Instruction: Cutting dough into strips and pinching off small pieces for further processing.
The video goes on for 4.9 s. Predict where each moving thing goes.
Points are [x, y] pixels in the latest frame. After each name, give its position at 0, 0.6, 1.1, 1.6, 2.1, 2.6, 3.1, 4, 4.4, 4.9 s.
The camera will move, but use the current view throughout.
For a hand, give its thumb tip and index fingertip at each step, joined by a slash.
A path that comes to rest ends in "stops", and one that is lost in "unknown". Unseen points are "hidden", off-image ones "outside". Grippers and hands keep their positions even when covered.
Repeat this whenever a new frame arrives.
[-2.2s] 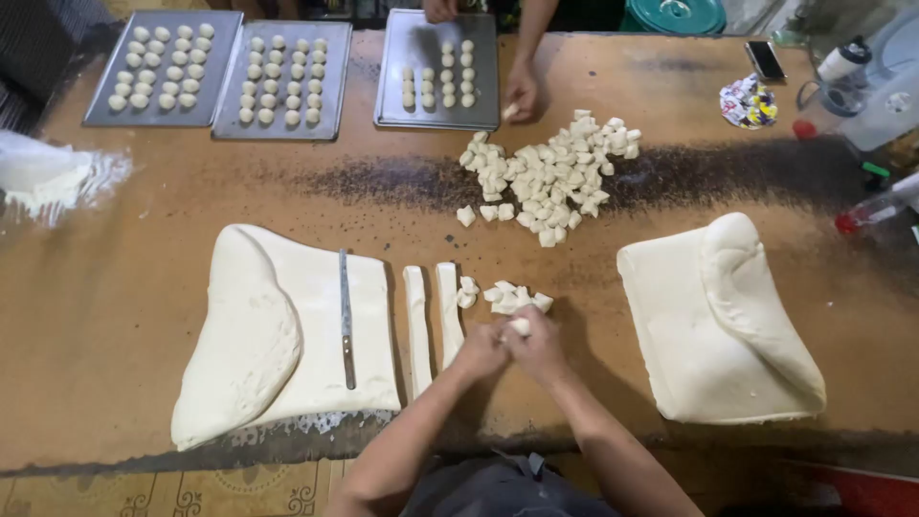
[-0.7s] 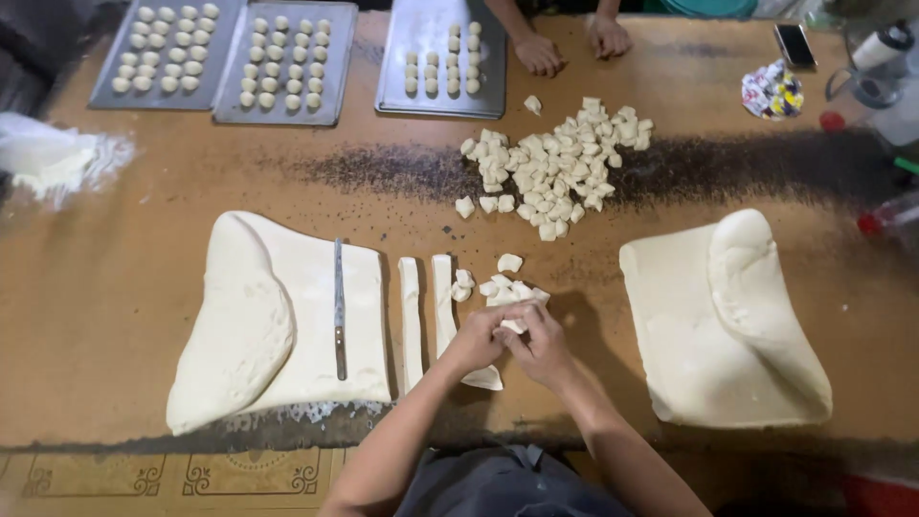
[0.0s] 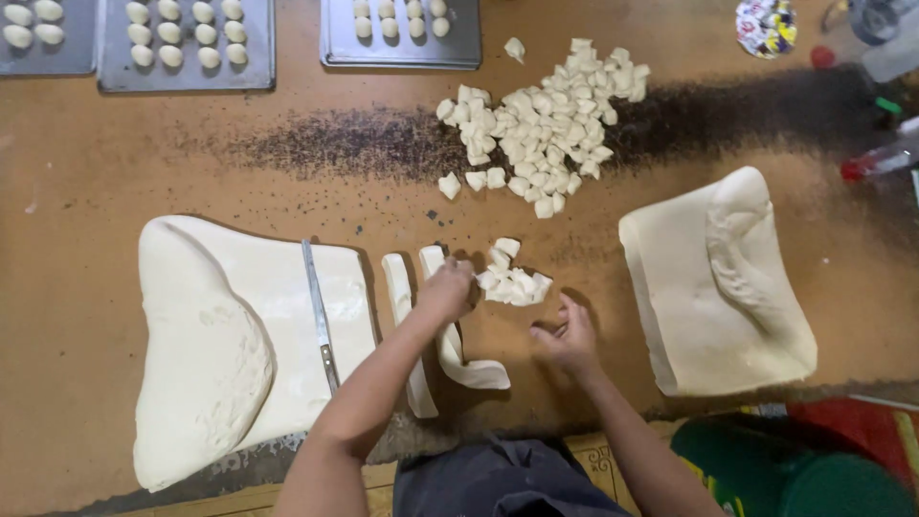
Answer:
dough strip: [449, 342] [449, 342] [449, 342] [449, 342] [438, 335] [564, 336] [537, 390] [521, 374] [523, 364] [499, 364]
left hand: [468, 313]/[466, 279] [540, 294]/[532, 229] [555, 327]/[545, 337] [437, 288]/[455, 289] [426, 374]/[418, 345] [469, 347]/[471, 327] [558, 395]/[538, 338] [578, 386]/[609, 391] [538, 332]/[558, 311] [526, 332]/[540, 283]
right hand: [533, 329]/[563, 293] [552, 265]/[555, 245] [564, 328]/[564, 312] [467, 274]/[494, 228] [407, 281]/[416, 279] [623, 333]/[644, 307] [596, 386]/[587, 421] [552, 315]/[573, 313] [553, 336]/[547, 323] [538, 339]/[542, 334]

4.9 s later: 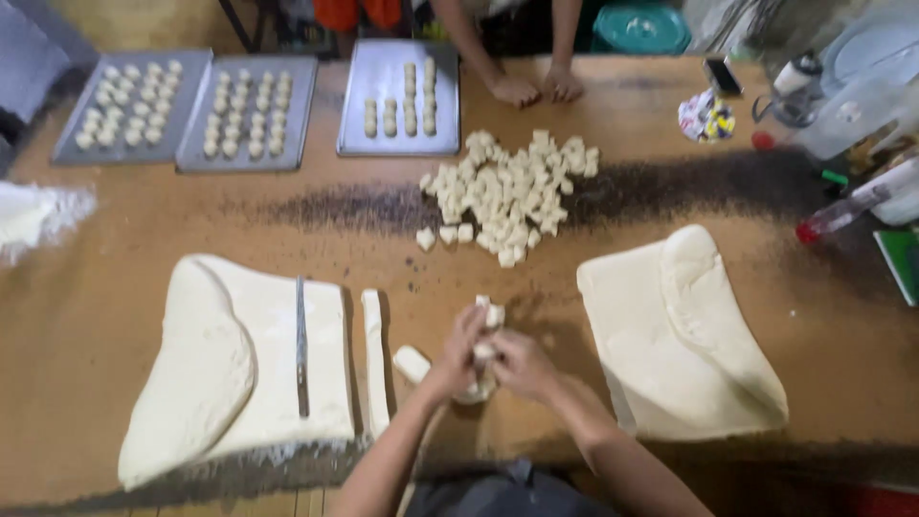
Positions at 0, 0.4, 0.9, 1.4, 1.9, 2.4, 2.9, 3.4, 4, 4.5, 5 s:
dough strip: [448, 381] [448, 373] [452, 375] [446, 360] [441, 361] [446, 364] [438, 361] [451, 381] [484, 384] [474, 361] [472, 345]
left hand: [479, 357]/[486, 306] [502, 361]/[515, 356] [496, 372]/[489, 379] [468, 344]/[484, 328] [462, 357]/[476, 298] [479, 368]/[479, 334] [477, 368]/[480, 350] [491, 384]/[501, 382] [503, 382]/[517, 378] [485, 369]/[478, 377] [477, 350]/[485, 332]
right hand: [488, 361]/[490, 356] [512, 350]/[522, 318] [484, 338]/[502, 337] [465, 347]/[469, 329] [469, 350]/[467, 343] [459, 371]/[478, 351] [473, 358]/[488, 315] [483, 336]/[499, 333] [485, 336]/[502, 346] [470, 340]/[483, 338] [463, 346]/[464, 340]

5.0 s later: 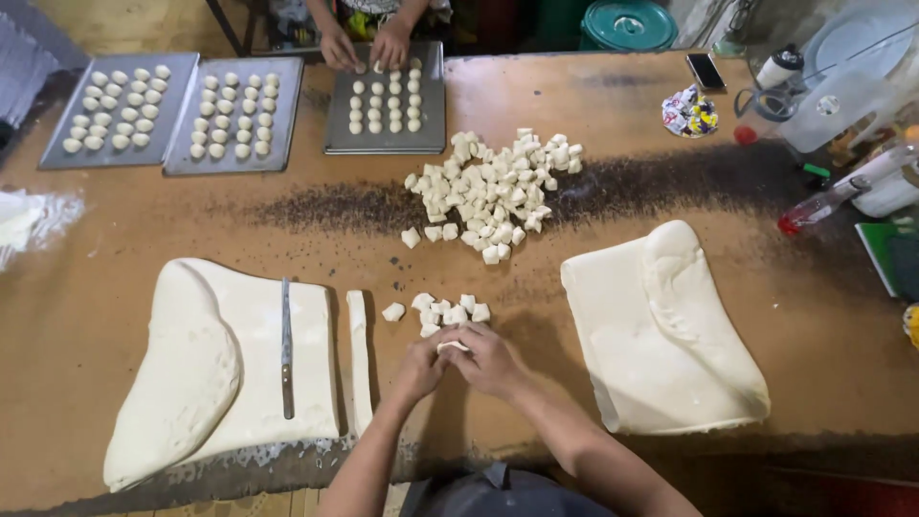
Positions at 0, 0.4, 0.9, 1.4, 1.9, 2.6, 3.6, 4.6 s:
dough strip: [451, 348] [452, 354] [457, 380] [453, 342] hidden hidden hidden hidden
dough strip: [359, 360] [359, 360] [359, 360] [359, 360] [359, 360] [359, 360] [479, 331] [431, 324]
left hand: [456, 352]/[464, 334] [457, 372]/[459, 334] [473, 383]/[473, 389] [450, 363]/[447, 366] [442, 318]/[438, 289] [441, 362]/[431, 339] [392, 339]/[398, 323] [465, 315]/[458, 299]
right hand: [440, 348]/[441, 343] [462, 363]/[473, 316] [459, 341]/[476, 337] [445, 334]/[454, 331] [450, 327]/[455, 275] [410, 337]/[409, 339] [545, 323]/[572, 321] [448, 304]/[446, 290]

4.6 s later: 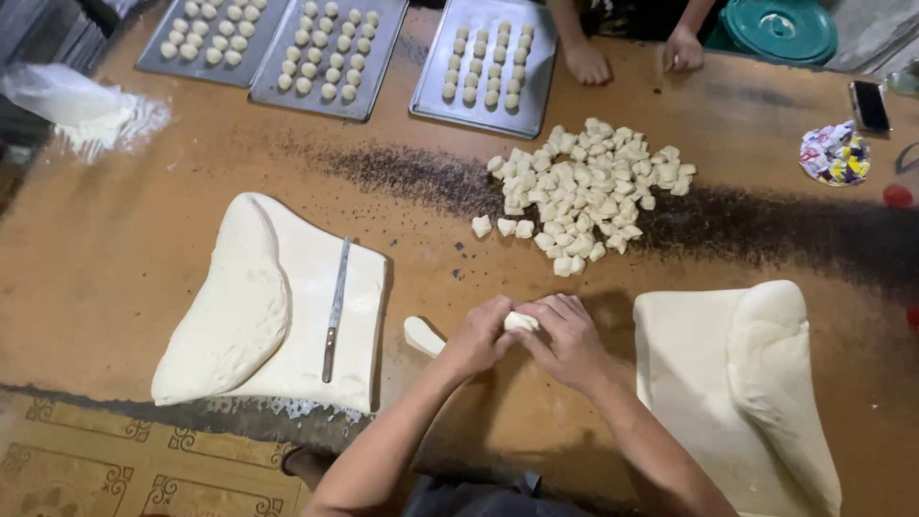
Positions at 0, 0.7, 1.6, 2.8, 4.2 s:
dough strip: [481, 330] [460, 350] [449, 354] [436, 339] [444, 372]
left hand: [522, 336]/[519, 316] [487, 364]/[515, 298] [512, 364]/[496, 370] [470, 349]/[485, 346] [490, 379]/[501, 379]
right hand: [513, 329]/[514, 312] [485, 352]/[498, 348] [511, 330]/[522, 342] [488, 334]/[507, 323] [481, 333]/[497, 330]

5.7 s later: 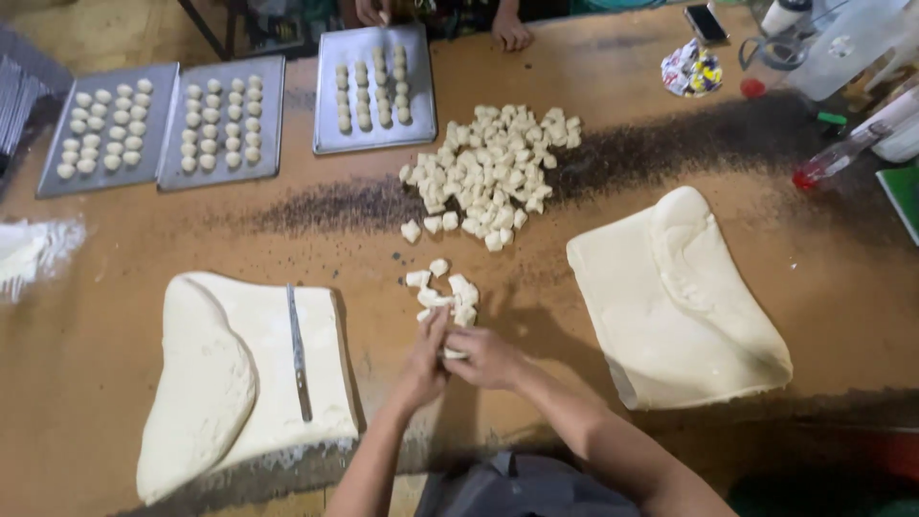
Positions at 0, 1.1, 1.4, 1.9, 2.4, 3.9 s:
dough strip: [448, 352] [435, 333] [461, 336] [453, 351] hidden hidden
left hand: [446, 368]/[449, 303] [455, 353]/[452, 321] [463, 347]/[471, 329] [459, 358]/[457, 306] [415, 348]/[420, 295] [325, 403]/[310, 389]
right hand: [434, 360]/[445, 353] [452, 341]/[461, 296] [444, 346]/[447, 333] [446, 363]/[441, 353] [425, 329]/[434, 301] [486, 383]/[484, 372]

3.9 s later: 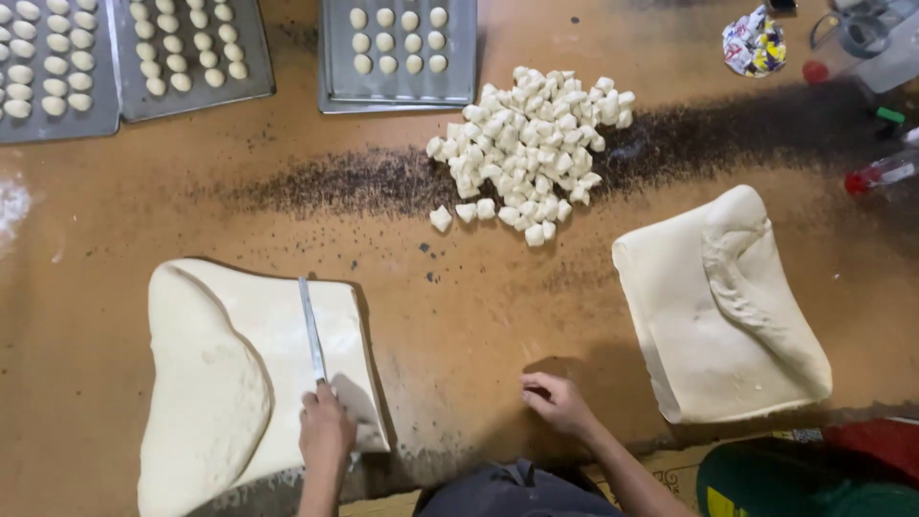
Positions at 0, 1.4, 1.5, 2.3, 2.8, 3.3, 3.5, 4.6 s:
long knife with wooden handle: [314, 345] [704, 332] [684, 292] [741, 483] [665, 268] [771, 456] [675, 245] outside
small dough scrap: hidden [561, 327] [577, 317] [757, 500] [621, 402] [577, 373] [579, 372] [706, 288]
left hand: [348, 413]/[329, 397] [578, 335]/[568, 328] [596, 324]/[585, 317] [781, 513]/[780, 511] [639, 413]/[633, 403] [593, 380]/[577, 375] [595, 382]/[578, 374] [720, 310]/[701, 289]
right hand: [526, 396]/[520, 380] [712, 383]/[704, 354] [693, 349]/[676, 305] outside/[741, 494] [668, 307]/[659, 270] [770, 489]/[755, 443] [678, 292]/[674, 249] outside

